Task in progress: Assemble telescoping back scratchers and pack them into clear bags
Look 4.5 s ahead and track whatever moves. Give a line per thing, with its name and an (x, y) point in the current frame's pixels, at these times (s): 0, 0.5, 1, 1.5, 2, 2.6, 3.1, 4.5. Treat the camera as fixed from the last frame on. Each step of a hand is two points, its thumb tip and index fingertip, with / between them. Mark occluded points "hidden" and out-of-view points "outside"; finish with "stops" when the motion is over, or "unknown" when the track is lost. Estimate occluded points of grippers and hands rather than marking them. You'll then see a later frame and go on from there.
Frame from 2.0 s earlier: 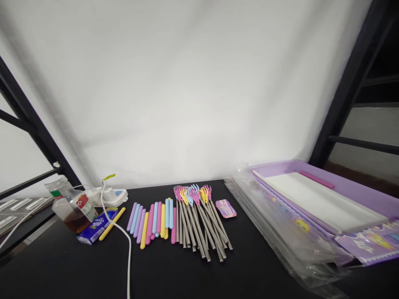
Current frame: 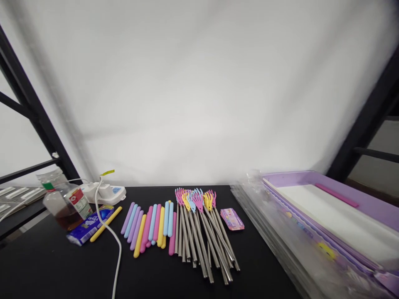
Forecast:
telescoping metal rod with blue claw: (208, 221) (208, 221) (208, 221) (209, 221) (218, 202) (236, 207) (247, 191) (240, 209)
light blue handle grip: (171, 218) (171, 218) (171, 218) (171, 218) (172, 220) (168, 210) (184, 208) (181, 219)

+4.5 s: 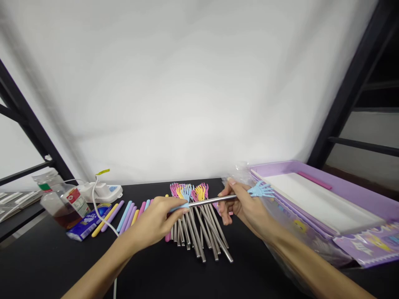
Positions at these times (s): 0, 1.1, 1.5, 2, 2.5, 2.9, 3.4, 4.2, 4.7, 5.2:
telescoping metal rod with blue claw: (229, 197) (225, 207) (229, 205) (227, 184) (227, 192) (226, 181) (211, 165) (218, 184) (224, 189) (211, 186)
light blue handle grip: (176, 208) (182, 226) (183, 220) (182, 195) (183, 196) (184, 189) (175, 183) (185, 196) (191, 203) (179, 196)
left hand: (189, 208)/(187, 213) (201, 224)/(196, 240) (200, 222)/(197, 234) (183, 200)/(186, 194) (181, 198)/(185, 192) (191, 187)/(188, 198) (182, 184)/(182, 182) (187, 199)/(191, 191) (200, 198)/(201, 213) (184, 197)/(188, 190)
right hand: (227, 179)/(223, 195) (218, 188)/(214, 208) (219, 191)/(214, 210) (229, 179)/(231, 183) (233, 195)/(231, 195) (230, 183)/(225, 184) (222, 164)/(225, 151) (211, 180)/(215, 185) (214, 186)/(214, 193) (219, 178)/(221, 181)

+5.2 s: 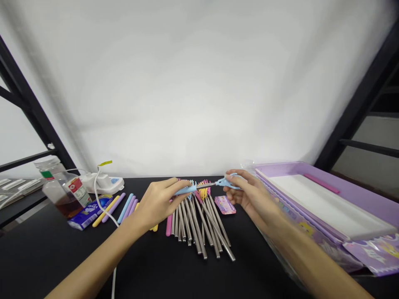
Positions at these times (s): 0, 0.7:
telescoping metal rod with blue claw: (215, 184) (219, 194)
light blue handle grip: (182, 191) (190, 197)
left hand: (188, 193)/(191, 186) (198, 200)/(199, 196)
right hand: (225, 174)/(227, 178) (217, 195)/(213, 200)

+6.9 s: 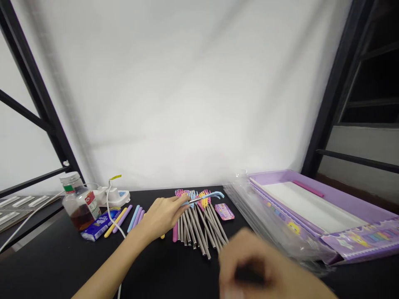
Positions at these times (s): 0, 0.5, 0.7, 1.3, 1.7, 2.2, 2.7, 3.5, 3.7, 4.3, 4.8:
telescoping metal rod with blue claw: (207, 196) (206, 198) (208, 199) (211, 200) (211, 197) (220, 173) (220, 173) (215, 182) (213, 187) (214, 182) (214, 177)
light blue handle grip: (182, 204) (182, 204) (184, 205) (186, 208) (186, 205) (145, 188) (146, 191) (148, 197) (156, 206) (148, 199) (126, 188)
left hand: (188, 206)/(189, 201) (189, 206)/(191, 200) (189, 206)/(193, 199) (193, 209)/(196, 203) (197, 205)/(197, 201) (155, 185)/(155, 183) (144, 182)/(145, 181) (183, 192)/(185, 187) (195, 196)/(195, 197) (184, 193)/(184, 191) (159, 184)/(161, 180)
right hand: (219, 244)/(214, 260) (209, 188)/(213, 192) (212, 186)/(214, 192) (213, 195)/(214, 196) (207, 194)/(209, 199) (273, 160)/(273, 163) (284, 161)/(280, 163) (234, 171)/(234, 174) (216, 181)/(217, 185) (226, 174)/(229, 179) (264, 170)/(261, 172)

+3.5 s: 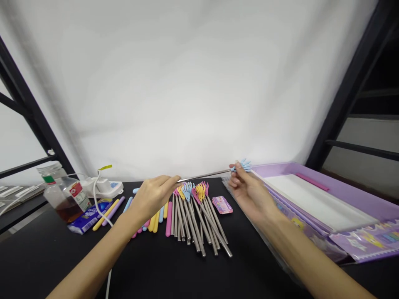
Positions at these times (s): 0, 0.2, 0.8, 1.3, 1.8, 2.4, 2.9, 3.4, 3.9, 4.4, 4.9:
telescoping metal rod with blue claw: (213, 174) (211, 181) (213, 175) (212, 169) (217, 170) (211, 171) (215, 170) (199, 180) (201, 181) (205, 187) (217, 182)
light blue handle grip: (138, 190) (146, 201) (138, 193) (114, 180) (116, 180) (116, 181) (132, 184) (148, 186) (162, 193) (177, 200) (198, 196)
left hand: (178, 185)/(179, 179) (191, 190)/(191, 190) (179, 186)/(179, 184) (152, 176)/(155, 172) (157, 175)/(164, 172) (159, 179)/(162, 172) (166, 183)/(168, 176) (184, 187)/(183, 184) (184, 188)/(188, 182) (194, 194)/(199, 200) (211, 192)/(213, 187)
right hand: (236, 162)/(236, 166) (215, 174)/(216, 178) (226, 165)/(230, 171) (268, 162)/(266, 164) (268, 163)/(265, 163) (249, 163)/(251, 166) (252, 157)/(254, 163) (211, 175)/(212, 184) (214, 181)/(218, 171) (214, 182)/(213, 180) (257, 192)/(255, 185)

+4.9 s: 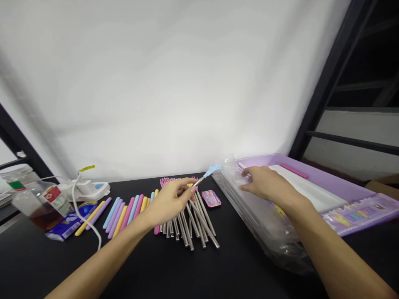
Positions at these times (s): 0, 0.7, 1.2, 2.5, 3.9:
telescoping metal rod with blue claw: (204, 177) (203, 162) (166, 163) (188, 181) (152, 167)
light blue handle grip: (185, 192) (200, 200) (172, 198) (217, 180) (178, 185)
clear plastic bag: (256, 203) (227, 183) (164, 166) (150, 176) (162, 173)
left hand: (198, 187)/(201, 182) (204, 173)/(209, 181) (169, 171)/(175, 168) (160, 174)/(153, 166) (185, 188)/(186, 186)
right hand: (244, 184)/(242, 177) (217, 170)/(214, 170) (170, 194)/(176, 200) (210, 181)/(207, 180) (191, 198)/(203, 189)

